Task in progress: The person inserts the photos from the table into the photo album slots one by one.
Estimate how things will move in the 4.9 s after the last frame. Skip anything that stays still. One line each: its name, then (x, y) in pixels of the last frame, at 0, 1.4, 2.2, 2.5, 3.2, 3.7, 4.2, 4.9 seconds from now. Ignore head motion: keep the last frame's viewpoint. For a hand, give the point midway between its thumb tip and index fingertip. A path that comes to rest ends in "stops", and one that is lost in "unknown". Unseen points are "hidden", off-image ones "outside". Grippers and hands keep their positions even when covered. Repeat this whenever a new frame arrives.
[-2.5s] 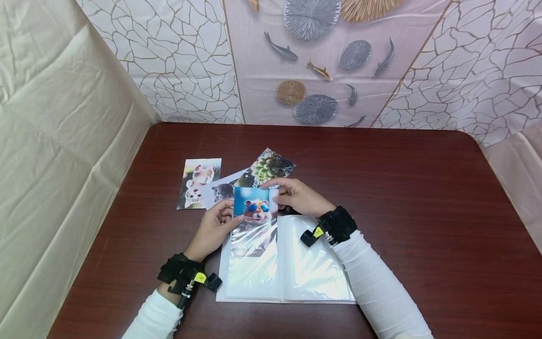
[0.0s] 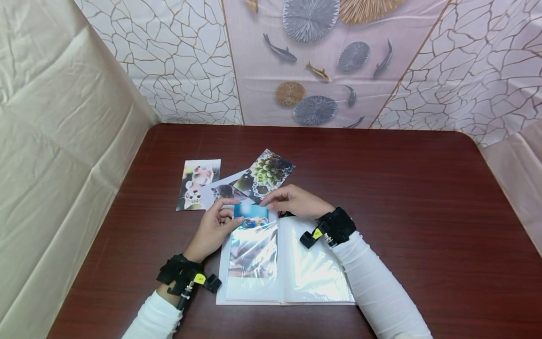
photo of hamster in sunglasses: (254, 239) (253, 249) (253, 256) stops
right hand: (271, 205) (269, 210) (268, 215) (268, 217) (267, 218) (269, 213) (285, 211) (315, 214)

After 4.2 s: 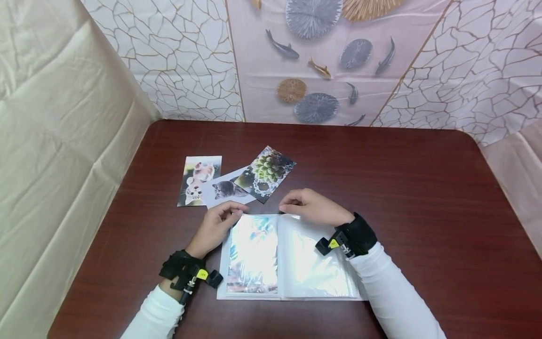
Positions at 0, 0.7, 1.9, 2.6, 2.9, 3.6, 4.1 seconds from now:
left hand: (251, 209) (249, 210) (254, 185) (252, 191) (250, 183) (242, 167) (243, 168)
right hand: (286, 208) (316, 211) stops

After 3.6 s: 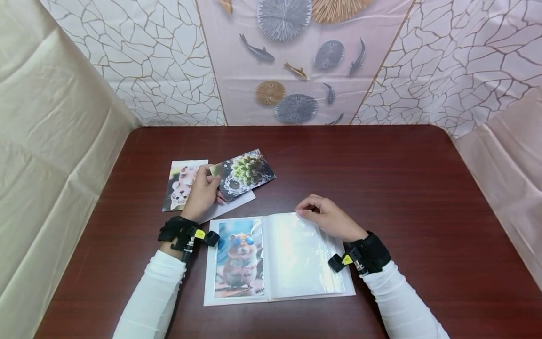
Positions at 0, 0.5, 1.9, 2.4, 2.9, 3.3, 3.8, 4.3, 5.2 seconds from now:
photo of green succulent: (242, 175) (242, 180) (261, 178) (264, 176) (269, 176) (272, 179) (277, 182) (282, 181) (284, 181)
photo of gray cat: (231, 201) (231, 201) (231, 201) (231, 201) (231, 201) (231, 201) (215, 193) stops
left hand: (224, 171) (225, 171) (244, 178) (250, 170) (255, 167) (259, 169) (263, 171) (271, 184) (274, 184)

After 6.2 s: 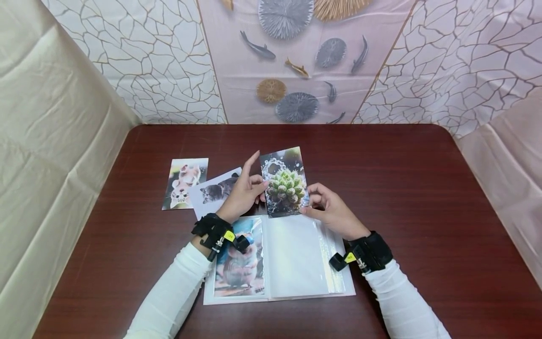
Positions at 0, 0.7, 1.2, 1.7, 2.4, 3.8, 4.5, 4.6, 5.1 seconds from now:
photo of green succulent: (285, 183) (283, 184) (282, 184) (283, 186) (284, 189) (287, 194) (289, 197) (289, 199) (289, 202)
left hand: (270, 166) (269, 168) (269, 167) (271, 169) (273, 172) (276, 176) (279, 177) stops

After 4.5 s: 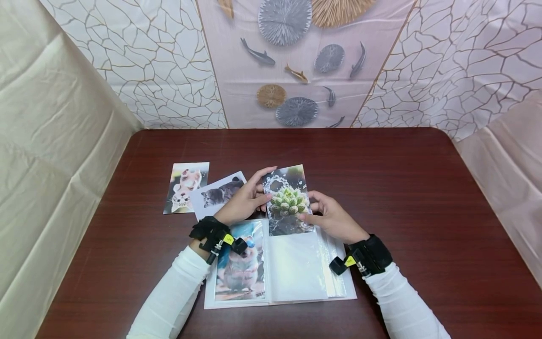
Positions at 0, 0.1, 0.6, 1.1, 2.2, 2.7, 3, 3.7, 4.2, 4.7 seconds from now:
photo of green succulent: (289, 200) (289, 202) (289, 205) (289, 208) (289, 215) (290, 219) (290, 222) (291, 226) (292, 230) (292, 235)
left hand: (279, 181) (279, 181) (280, 184) (281, 185) (283, 189) (283, 191) (284, 193) (284, 195) (285, 198) (286, 201)

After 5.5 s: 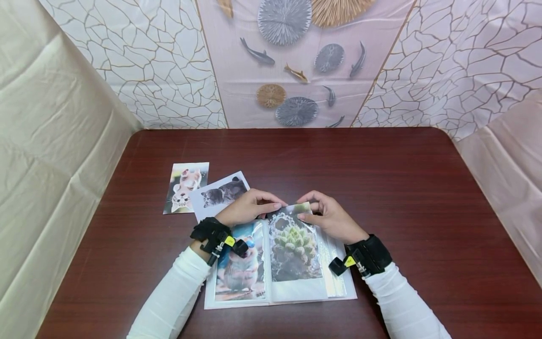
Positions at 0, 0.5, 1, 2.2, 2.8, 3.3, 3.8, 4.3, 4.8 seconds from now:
photo of green succulent: (294, 242) (295, 247) (296, 252) (296, 258) (295, 255) (293, 253) (278, 252) hidden hidden
left hand: (288, 205) (289, 208) (290, 213) (290, 217) (292, 217) (288, 216) (276, 212) (255, 208) (242, 210)
right hand: (303, 210) (303, 211) (303, 214) (303, 212) (304, 207) (307, 198) (305, 202) stops

